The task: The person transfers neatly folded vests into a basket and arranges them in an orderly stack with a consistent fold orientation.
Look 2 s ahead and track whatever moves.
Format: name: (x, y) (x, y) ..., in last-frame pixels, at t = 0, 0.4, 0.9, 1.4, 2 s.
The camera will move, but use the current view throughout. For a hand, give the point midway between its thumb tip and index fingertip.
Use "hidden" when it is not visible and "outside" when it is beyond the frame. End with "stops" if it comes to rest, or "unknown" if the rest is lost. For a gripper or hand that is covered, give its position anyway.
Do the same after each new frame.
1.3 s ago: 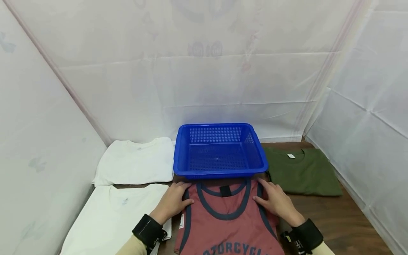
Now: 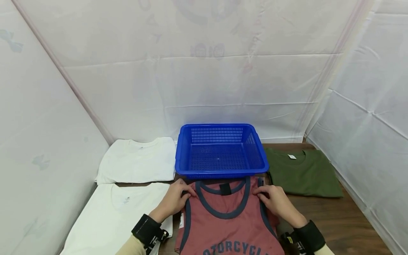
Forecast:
red vest with dark trim: (228, 225) (227, 224) (227, 224) (226, 220) (224, 204)
left hand: (188, 196) (183, 197) (189, 205) (183, 205) (178, 196)
right hand: (250, 195) (251, 192) (251, 190) (254, 188) (259, 179)

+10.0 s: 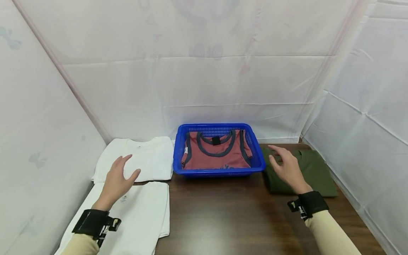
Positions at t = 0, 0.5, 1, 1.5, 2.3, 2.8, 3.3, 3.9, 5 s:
folded white vest: (120, 220) (120, 220) (116, 221) (116, 221) (122, 221) (135, 221) (156, 220) (172, 219) (194, 219)
left hand: (129, 164) (113, 180) (118, 193) (118, 194) (120, 193) (128, 194) (137, 196) (150, 195) (172, 191)
right hand: (265, 152) (269, 159) (267, 165) (264, 169) (260, 173) (252, 186) (245, 192) (242, 195) (231, 190)

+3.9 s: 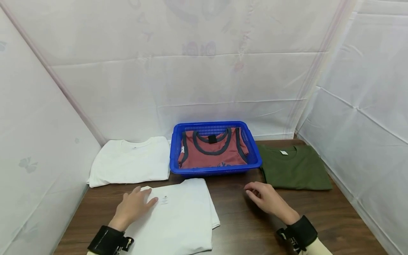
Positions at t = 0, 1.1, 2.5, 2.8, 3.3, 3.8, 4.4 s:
folded white vest: (171, 218) (193, 217) (210, 218) (215, 218) (220, 218) stops
left hand: (148, 195) (169, 191) (181, 189) (181, 190) (181, 185) (182, 190) (182, 191)
right hand: (240, 192) (229, 188) (236, 188) (241, 189) (245, 188) (245, 187) (241, 186)

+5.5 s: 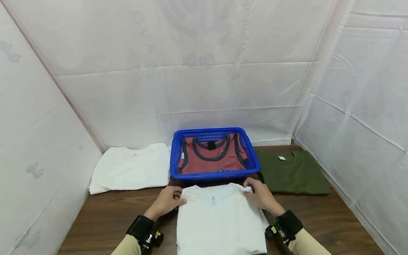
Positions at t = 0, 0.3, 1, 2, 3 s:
folded white vest: (221, 221) (221, 221) (220, 217) (217, 205) (216, 192)
left hand: (181, 197) (181, 198) (176, 195) (181, 189) (178, 180)
right hand: (239, 192) (242, 190) (251, 191) (246, 186) (247, 172)

